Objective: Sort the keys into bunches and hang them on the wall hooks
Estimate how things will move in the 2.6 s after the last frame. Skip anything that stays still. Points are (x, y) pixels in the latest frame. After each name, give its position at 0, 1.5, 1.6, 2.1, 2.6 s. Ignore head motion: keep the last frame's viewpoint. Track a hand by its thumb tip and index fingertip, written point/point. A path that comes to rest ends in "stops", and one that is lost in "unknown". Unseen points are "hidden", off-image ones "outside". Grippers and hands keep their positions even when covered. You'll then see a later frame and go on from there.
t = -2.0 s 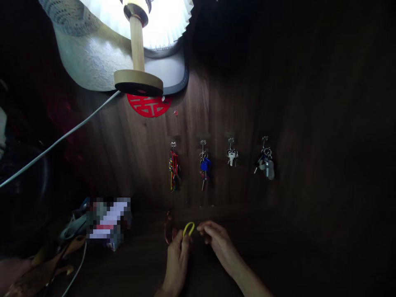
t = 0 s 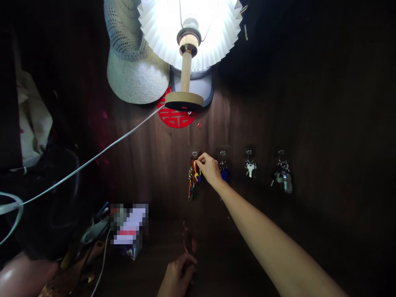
brown loop keychain: (189, 240) (189, 240) (189, 240) (193, 244) (196, 251)
left hand: (193, 267)/(197, 269) (195, 273)/(202, 277) (195, 273)/(202, 276) (195, 265)/(201, 267) (186, 262)/(198, 240)
right hand: (197, 161)/(196, 163) (205, 236)/(196, 232) (205, 245)/(193, 239) (204, 269)/(198, 259) (213, 262)/(205, 264)

